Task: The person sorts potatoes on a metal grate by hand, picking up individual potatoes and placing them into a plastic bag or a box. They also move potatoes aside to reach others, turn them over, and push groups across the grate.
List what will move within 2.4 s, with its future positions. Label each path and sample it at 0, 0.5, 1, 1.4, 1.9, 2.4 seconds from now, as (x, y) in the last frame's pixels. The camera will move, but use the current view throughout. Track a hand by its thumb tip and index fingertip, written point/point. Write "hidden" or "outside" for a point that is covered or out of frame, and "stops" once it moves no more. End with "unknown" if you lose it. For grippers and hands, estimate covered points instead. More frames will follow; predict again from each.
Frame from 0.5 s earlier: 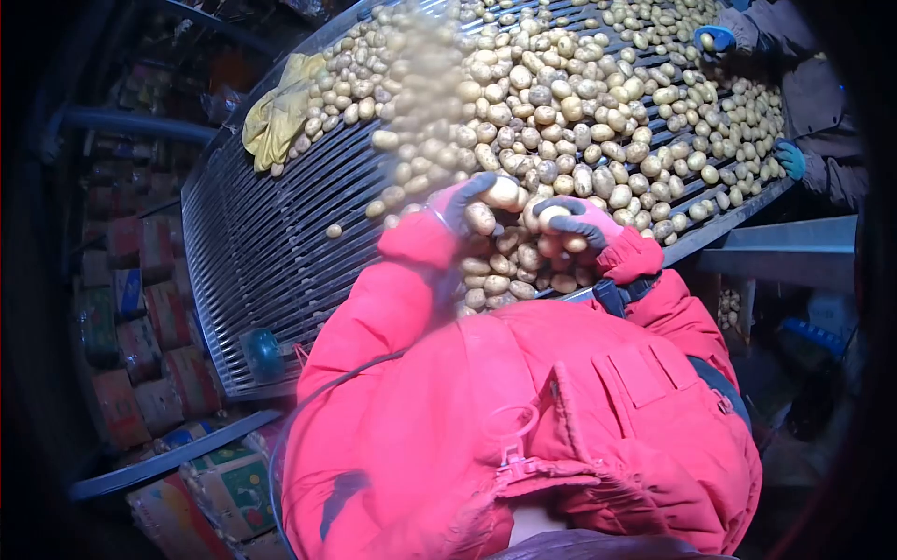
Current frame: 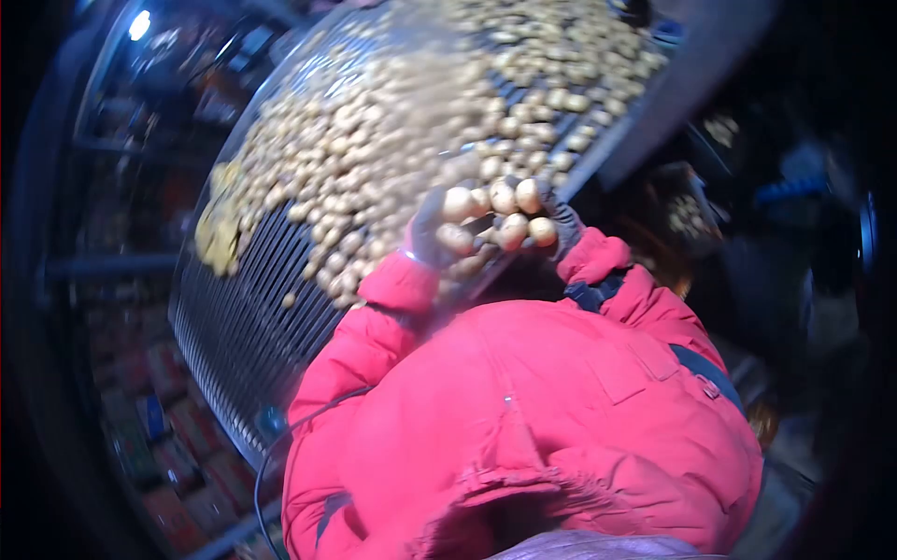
handful of potatoes: (460, 217) (694, 237) hidden hidden hidden hidden
handful of potatoes: (521, 214) (695, 257) hidden hidden hidden hidden
left hand: (454, 198)/(475, 204) (706, 194)/(710, 206) (687, 221)/(690, 209) (464, 254)/(461, 246) (384, 359)/(379, 351) (343, 381)/(332, 376)
right hand: (545, 187)/(528, 205) (711, 232)/(699, 227) (682, 204)/(673, 202) (602, 257)/(593, 255) (537, 193)/(530, 180) (506, 103)/(510, 94)

